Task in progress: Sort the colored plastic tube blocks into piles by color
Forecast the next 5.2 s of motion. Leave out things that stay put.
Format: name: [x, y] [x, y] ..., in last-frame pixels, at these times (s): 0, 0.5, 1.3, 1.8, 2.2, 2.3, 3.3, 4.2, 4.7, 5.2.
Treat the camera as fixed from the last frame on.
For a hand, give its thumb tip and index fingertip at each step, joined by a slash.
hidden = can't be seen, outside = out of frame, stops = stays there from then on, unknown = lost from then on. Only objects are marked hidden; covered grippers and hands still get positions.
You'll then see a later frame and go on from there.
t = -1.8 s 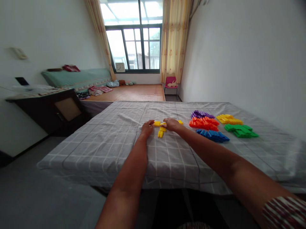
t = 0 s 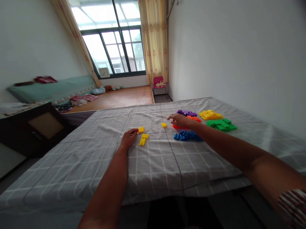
yellow tube block: [164, 125] [169, 121] [217, 112] hidden hidden hidden hidden hidden hidden hidden
yellow tube block: [141, 130] [141, 130] [141, 130] [141, 130] [142, 132] [144, 131] [171, 123] [209, 108] [212, 111] hidden
left hand: [136, 132]/[139, 130] [136, 132]/[139, 130] [136, 131]/[137, 130] [138, 134]/[142, 132] [131, 133]/[135, 130] stops
right hand: [173, 122]/[168, 120] [170, 124]/[166, 120] [218, 114]/[215, 111] [177, 116]/[173, 114] [145, 133]/[138, 133] [147, 132]/[141, 131] [173, 126]/[170, 121] [211, 109]/[208, 107] [216, 113]/[210, 111] [189, 115]/[184, 114]

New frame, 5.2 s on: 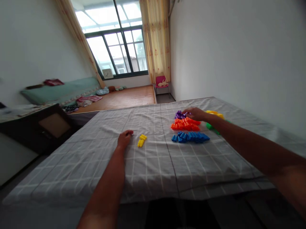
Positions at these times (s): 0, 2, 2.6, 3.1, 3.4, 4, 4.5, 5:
yellow tube block: [143, 137] [206, 111] hidden hidden hidden hidden hidden hidden
yellow tube block: [141, 143] [141, 143] [141, 143] [141, 143] [146, 147] [199, 106] [203, 109] [198, 115]
right hand: [187, 116]/[182, 115] [202, 108]/[203, 106] [165, 125]/[161, 123] [141, 146]/[138, 144] [148, 152]/[144, 149] [194, 110]/[197, 109] [201, 113]/[202, 110] [199, 118]/[196, 114]

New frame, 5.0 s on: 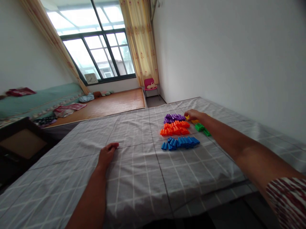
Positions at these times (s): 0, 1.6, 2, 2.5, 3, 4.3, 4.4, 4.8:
pile of blue tube blocks: [180, 143] [180, 143] [180, 143] [180, 143] [180, 143] [181, 143] [179, 143] [150, 137]
left hand: [115, 147]/[118, 145] [116, 147]/[119, 143] [127, 144]/[126, 140] [128, 144]/[127, 139] [128, 145]/[128, 140] [170, 153]/[168, 138] [172, 154]/[170, 138] [148, 141]/[146, 133]

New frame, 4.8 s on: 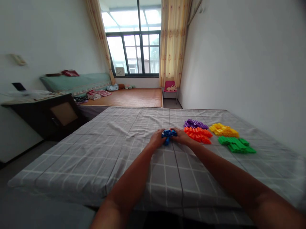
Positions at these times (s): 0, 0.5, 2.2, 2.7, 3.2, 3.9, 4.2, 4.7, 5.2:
pile of blue tube blocks: [169, 135] [157, 130] [149, 127] stops
pile of orange tube blocks: [198, 134] [198, 134] [160, 124] [161, 124] [159, 126] [159, 126] [159, 126] [156, 127] [152, 127]
pile of purple tube blocks: [196, 125] [196, 125] [178, 126] [180, 127] stops
pile of yellow tube blocks: [224, 130] [224, 130] [224, 130] [205, 133] [181, 136] [185, 134] stops
pile of green tube blocks: [237, 145] [237, 145] [237, 145] [237, 145] [237, 145] [229, 143] [194, 138] [176, 136] [176, 136]
left hand: [166, 137]/[166, 130] [154, 129]/[154, 124] [170, 138]/[171, 130] [168, 136]/[170, 130] [170, 137]/[172, 130] [189, 156]/[193, 150] [178, 146]/[179, 142] [153, 124]/[154, 121] [131, 123]/[133, 123]
right hand: [171, 138]/[169, 130] [175, 121]/[175, 114] [175, 118]/[170, 118] unknown

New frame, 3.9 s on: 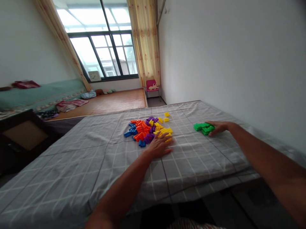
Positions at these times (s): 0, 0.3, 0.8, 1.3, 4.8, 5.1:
pile of green tube blocks: [204, 128] [176, 131] [160, 133] [160, 133] hidden hidden
left hand: [171, 149]/[174, 142] [161, 142]/[162, 138] [134, 127]/[135, 124] [113, 131]/[115, 129] unknown
right hand: [208, 133]/[204, 121] [181, 135]/[176, 125] [170, 119]/[168, 116] [185, 113]/[185, 113] [137, 126]/[137, 127] [132, 116]/[134, 117]

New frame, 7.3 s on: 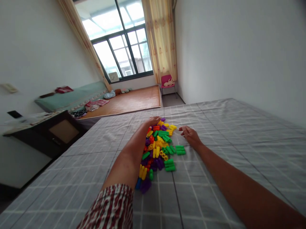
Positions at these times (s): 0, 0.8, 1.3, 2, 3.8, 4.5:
left hand: [162, 119]/[161, 120] [143, 195]/[145, 162] [160, 169]/[165, 156] [171, 165]/[174, 163] [173, 186]/[181, 181] [149, 174]/[148, 152]
right hand: [182, 127]/[179, 130] [172, 138]/[172, 136] [174, 134]/[171, 135] [170, 141]/[168, 140] [180, 134]/[181, 135] [174, 158]/[166, 139]

